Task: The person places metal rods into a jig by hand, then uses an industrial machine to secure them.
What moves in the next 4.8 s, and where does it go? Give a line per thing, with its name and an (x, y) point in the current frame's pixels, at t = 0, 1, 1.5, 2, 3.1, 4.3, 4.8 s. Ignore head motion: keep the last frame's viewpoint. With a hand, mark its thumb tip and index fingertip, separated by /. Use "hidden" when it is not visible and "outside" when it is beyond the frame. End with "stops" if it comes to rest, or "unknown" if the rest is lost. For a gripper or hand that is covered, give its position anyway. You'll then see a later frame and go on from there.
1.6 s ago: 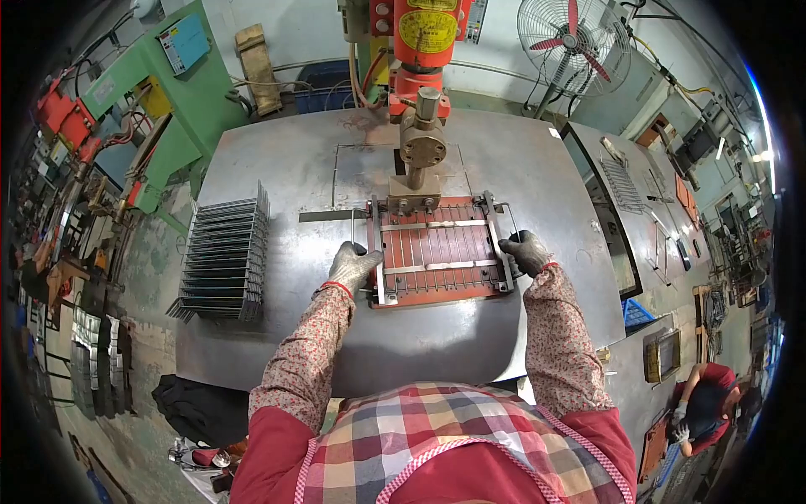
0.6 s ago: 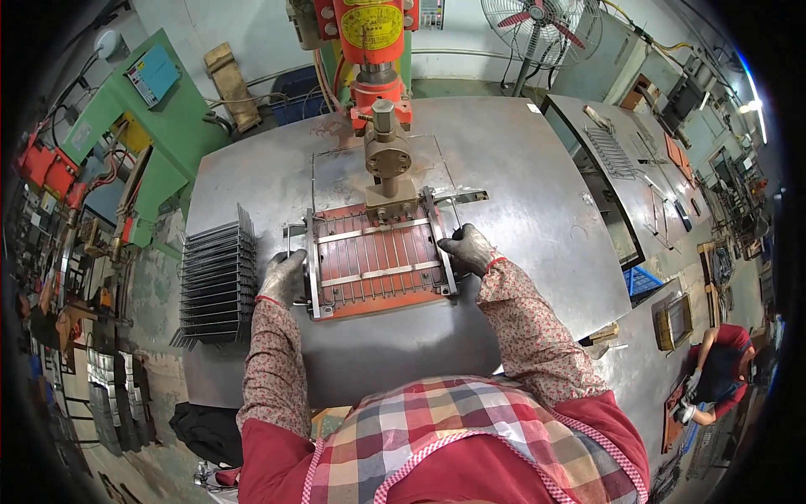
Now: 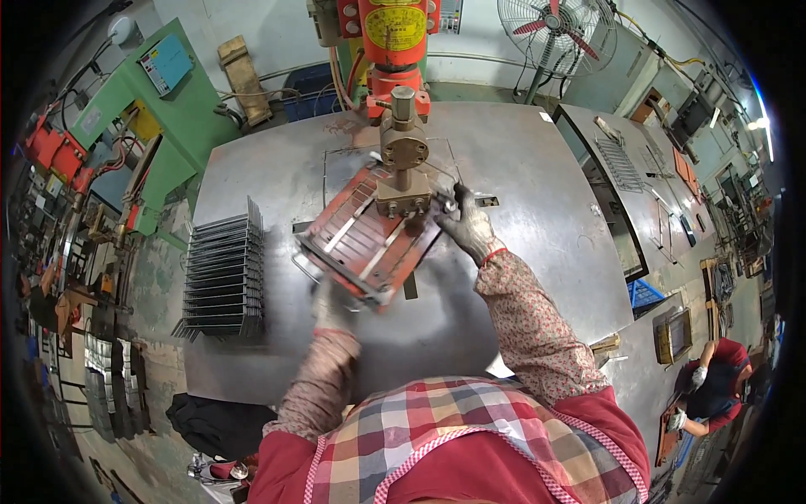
red jig plate with handles: (371, 237) (419, 253) (438, 250) (426, 255) (420, 296) stops
metal bar clamping frame: (369, 234) (417, 247) (435, 243) (423, 247) (421, 296) (585, 272) (585, 272)
wire rack: (371, 234) (418, 249) (437, 247) (425, 251) (421, 295) (255, 267) (218, 270)
left hand: (328, 274)/(341, 271) (353, 257)/(327, 247) (376, 256)/(352, 247) (362, 262)/(340, 249) (342, 274)/(313, 265) (213, 314)/(223, 306) (199, 301)/(206, 299)
right hand: (440, 219)/(462, 185) (481, 238)/(502, 228) (497, 230)/(513, 220) (484, 233)/(503, 224) (487, 289)/(492, 255) (541, 284)/(547, 266) (540, 282)/(542, 264)

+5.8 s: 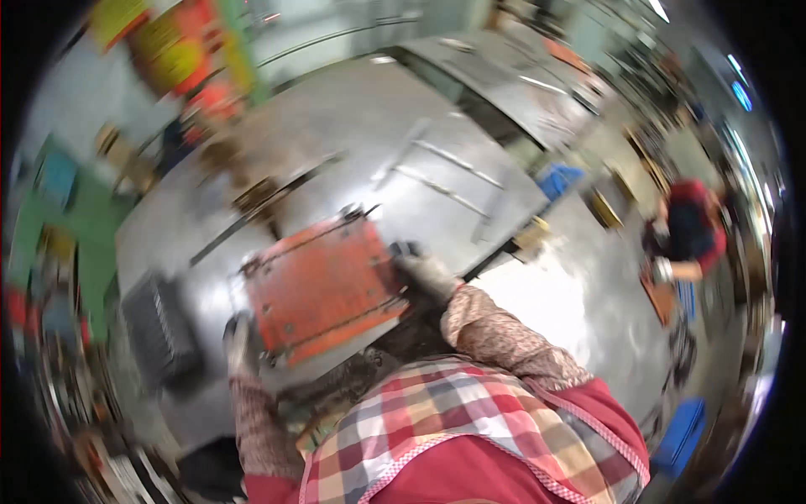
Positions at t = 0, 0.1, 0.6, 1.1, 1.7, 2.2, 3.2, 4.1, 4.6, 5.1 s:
red jig plate with handles: (325, 287) (338, 297) (492, 336) (517, 309) (502, 318) (501, 317) (498, 319) (505, 322) (525, 332) (529, 329)
bent wire frame: hidden hidden hidden hidden hidden hidden (614, 431) (628, 432) (606, 340) (567, 317)
left hand: (241, 315)/(250, 319) (253, 314)/(258, 324) (455, 295)/(450, 306) (503, 270)/(497, 271) (495, 281)/(491, 283) (490, 278)/(485, 280) (486, 280)/(480, 280) (491, 281)/(484, 282) (508, 290)/(494, 290) (514, 305)/(495, 294)
right hand: (398, 258)/(397, 251) (418, 281)/(414, 276) (553, 360)/(547, 361) (583, 419)/(580, 419) (589, 447)/(585, 446) (579, 451)/(580, 451) (598, 454)/(595, 466) (634, 462)/(633, 465) (609, 394)/(617, 390) (570, 369)/(576, 362)

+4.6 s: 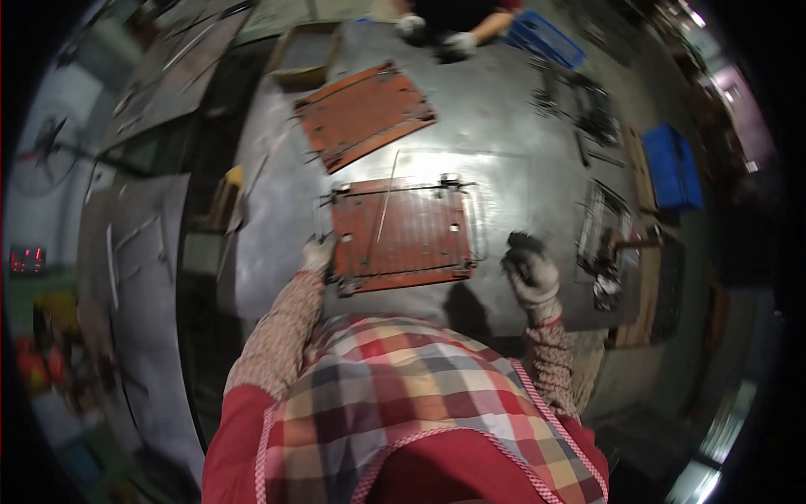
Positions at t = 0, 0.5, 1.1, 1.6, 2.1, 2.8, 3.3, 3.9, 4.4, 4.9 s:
red jig plate with handles: (401, 234) (387, 239) (391, 235) (397, 235) (395, 237) (395, 237) (394, 236) (395, 238) (402, 234) (452, 180)
bent wire frame: (453, 208) (390, 223) (394, 233) (397, 233) (395, 234) (403, 217) (392, 220) (379, 224) (399, 234) (454, 190)
left hand: (334, 233)/(327, 242) (345, 246)/(326, 249) (344, 245)/(325, 247) (339, 244)/(327, 221) (350, 236)/(350, 243) (326, 231)/(316, 226) (333, 245)/(327, 240) (335, 247)/(326, 241) (328, 258)/(314, 251) (379, 229)/(365, 216)
right hand: (511, 260)/(515, 251) (437, 271)/(437, 261) (462, 244)/(468, 230) (468, 227)/(478, 212) (429, 237)/(436, 222) (460, 221)/(442, 223) (441, 228)/(425, 231) (415, 234)/(403, 233) (460, 284)/(455, 291) (523, 231)/(520, 231)

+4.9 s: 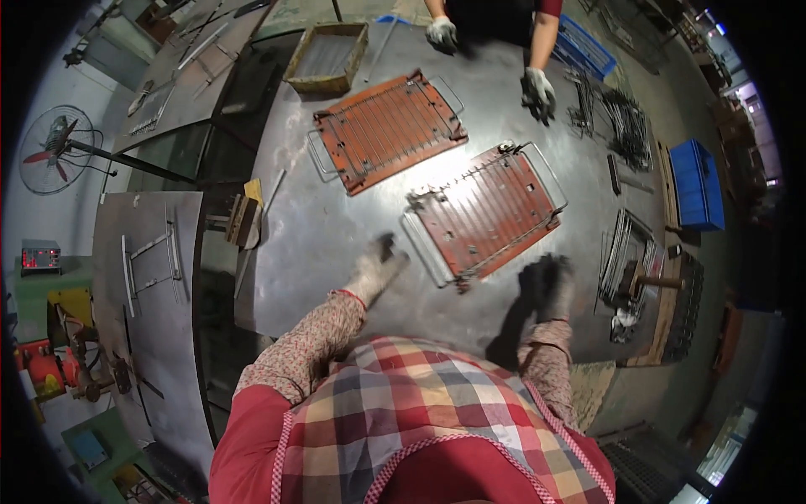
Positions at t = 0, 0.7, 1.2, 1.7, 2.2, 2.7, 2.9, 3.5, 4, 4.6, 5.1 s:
red jig plate with handles: (485, 215) (472, 115) stops
red jig plate with handles: (388, 130) (362, 189) (348, 274) (344, 289) (338, 289) (339, 285) (337, 288) (237, 316) (169, 385) (158, 377) (157, 367)
metal bar clamping frame: (152, 263) (152, 263) (152, 263) (207, 281) (337, 294) (335, 290) (331, 293) (232, 321) (173, 374) (160, 367) (157, 360)
wire rack: (388, 129) (362, 188) (344, 278) (342, 287) (337, 287) (339, 283) (336, 287) (236, 315) (167, 385) (156, 376) (156, 367)
bent wire frame: (485, 214) (495, 86) (495, 86) (495, 86) (495, 86) (495, 86) (495, 86) hidden hidden hidden hidden
left hand: (402, 255)/(387, 237) (327, 234)/(334, 247) (309, 303)/(313, 301) (299, 306)/(304, 302) (281, 304)/(289, 304) (294, 314)/(285, 306) (293, 315)/(286, 309) (212, 361)/(210, 360) (178, 417)/(182, 418) (163, 407)/(171, 409) (161, 401)/(169, 403)
right hand: (555, 266)/(552, 266) (455, 295)/(451, 287) (194, 262)/(205, 234) (260, 267)/(263, 257) (406, 289)/(410, 280) (399, 271)/(410, 264) (393, 265)/(405, 234) (268, 263)/(289, 236) (157, 331)/(159, 310) (144, 326)/(147, 313) (142, 320)/(147, 303)

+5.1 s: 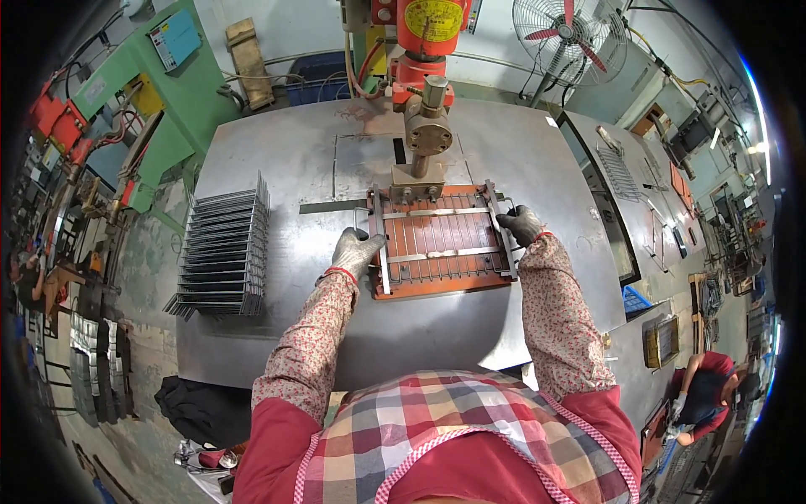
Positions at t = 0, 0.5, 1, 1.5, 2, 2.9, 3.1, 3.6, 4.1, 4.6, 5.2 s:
red jig plate with handles: (441, 241) (430, 242) (392, 245) (380, 215) (402, 224) (439, 241) (440, 242) (439, 245) (391, 248) (403, 270) (413, 282)
metal bar clamping frame: (442, 234) (429, 236) (393, 237) (378, 212) (401, 217) (438, 234) (439, 235) (438, 237) (391, 240) (402, 264) (527, 251)
wire rack: (441, 237) (430, 238) (394, 241) (381, 213) (402, 220) (439, 238) (440, 238) (440, 241) (393, 244) (405, 266) (407, 278)
left hand: (383, 239)/(365, 240) (369, 238)/(354, 242) (319, 222)/(314, 228) (316, 236)/(331, 230) (335, 220)/(307, 206) (378, 227)/(352, 215) (380, 225)/(354, 213) (380, 228)/(358, 214) (323, 232)/(310, 217) (336, 269)/(311, 251) (343, 227)/(324, 229)
right hand: (497, 217)/(509, 219) (485, 220)/(498, 220) (453, 222)/(470, 218) (451, 188)/(475, 163) (469, 222)/(493, 202) (505, 241)/(524, 227) (503, 234)/(521, 222) (504, 232)/(521, 222) (456, 237)/(478, 225) (470, 262)/(495, 235) (587, 274)/(593, 249)

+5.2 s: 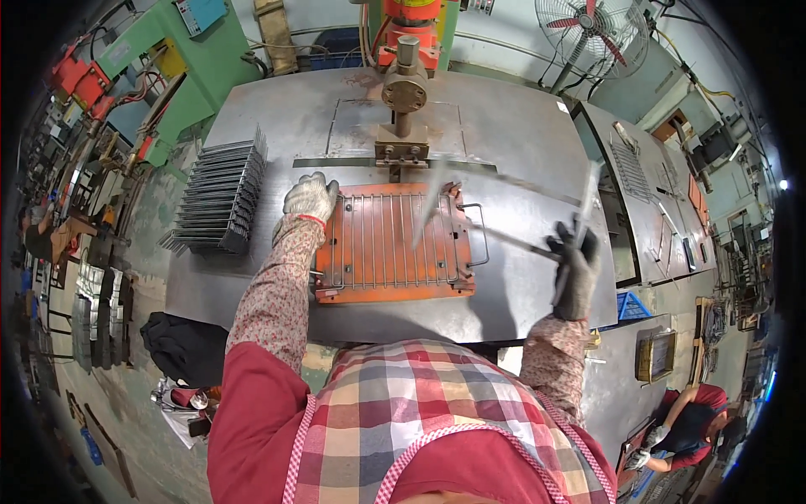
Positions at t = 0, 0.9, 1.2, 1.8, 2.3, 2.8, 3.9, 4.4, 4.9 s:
red jig plate with handles: (393, 242) (393, 242) (393, 242) (393, 242) (394, 246) (465, 349) (506, 361) (500, 354) (510, 372)
metal bar clamping frame: (506, 218) (571, 236) stops
wire rack: (390, 238) (356, 212) (195, 189) (208, 194) hidden hidden hidden hidden hidden
bent wire frame: hidden hidden hidden hidden hidden hidden outside outside (554, 442)
left hand: (334, 184)/(317, 185) (298, 234)/(300, 228) (183, 222)/(188, 217) (191, 226)/(195, 232) (310, 243)/(316, 244) (414, 292)/(415, 299) (527, 311)/(521, 312) (518, 302)/(513, 302) (526, 319)/(521, 318)
right hand: (567, 246)/(576, 223) (516, 252)/(523, 235) (516, 250)/(521, 235) (517, 246)/(521, 233) (487, 250)/(494, 234) (511, 386)/(512, 384) outside outside (544, 476)/(543, 474)

